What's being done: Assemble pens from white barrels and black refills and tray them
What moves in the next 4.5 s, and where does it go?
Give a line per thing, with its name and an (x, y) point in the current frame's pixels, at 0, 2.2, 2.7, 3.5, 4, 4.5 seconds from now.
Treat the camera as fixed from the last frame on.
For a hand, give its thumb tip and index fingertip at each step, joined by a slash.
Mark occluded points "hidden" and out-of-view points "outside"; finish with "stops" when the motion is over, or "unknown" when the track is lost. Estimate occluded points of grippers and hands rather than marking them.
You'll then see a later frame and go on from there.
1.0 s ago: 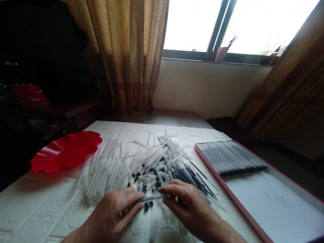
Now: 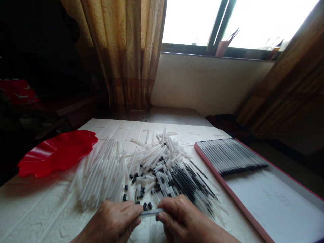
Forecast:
translucent white pen with black refill: (148, 213) (250, 149) (249, 150) hidden hidden hidden
right hand: (158, 217)/(166, 229) (241, 144)/(242, 142) (239, 142)/(239, 141) (186, 176)/(182, 179) (169, 201)/(173, 205) (172, 192)/(172, 201)

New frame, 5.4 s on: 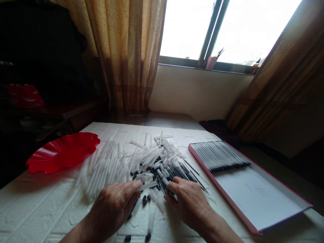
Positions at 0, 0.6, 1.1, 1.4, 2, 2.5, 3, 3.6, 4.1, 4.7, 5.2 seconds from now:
white pen barrel: (141, 188) (140, 185) (139, 183) (140, 186) (137, 184) (141, 187) (145, 191) (146, 192) (149, 195) stops
black ink refill: hidden hidden (190, 183) (181, 185) hidden hidden hidden hidden hidden hidden hidden
left hand: (139, 193)/(142, 186) (136, 188)/(140, 183) (134, 187)/(139, 183) (137, 189)/(142, 185) (134, 189)/(138, 183) (137, 193)/(142, 186) (140, 198)/(146, 190) (140, 197)/(147, 189) (139, 201)/(149, 193) (140, 199)/(148, 193) (140, 198)/(147, 192)
right hand: (170, 194)/(170, 198) (174, 186)/(167, 182) (189, 185)/(180, 184) (181, 189)/(172, 187) (184, 206)/(181, 209) (184, 202)/(175, 199) (164, 193)/(161, 189) (162, 192)/(159, 190) (163, 193)/(171, 210) (164, 194)/(166, 201) (164, 194)/(164, 197)

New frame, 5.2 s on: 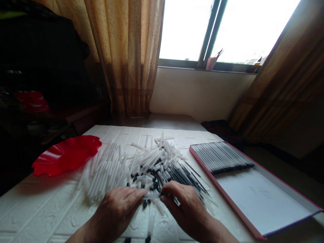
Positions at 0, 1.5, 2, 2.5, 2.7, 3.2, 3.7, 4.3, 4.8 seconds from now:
white pen barrel: (147, 197) (154, 170) (119, 185) (133, 182) (137, 190) (142, 196) (142, 197) (147, 202) (146, 206)
small black end plug: (161, 196) hidden (121, 207) hidden hidden hidden hidden hidden hidden
translucent pen cap: (150, 227) (150, 227) hidden hidden hidden (164, 186) (162, 186) (157, 199) (155, 203)
left hand: (139, 201)/(147, 194) (129, 181)/(125, 161) (119, 167)/(124, 175) (136, 183)/(138, 185) (141, 193)/(144, 193) (142, 202)/(149, 203) (144, 202)/(150, 207) (141, 207)/(146, 207) (140, 210)/(144, 212)
right hand: (163, 196)/(163, 200) (169, 179)/(168, 189) (148, 242)/outside (157, 221)/(154, 221) (155, 218)/(154, 215) (166, 178)/(166, 183) (163, 182)/(164, 186) (158, 204)/(155, 211) (156, 205)/(155, 214)

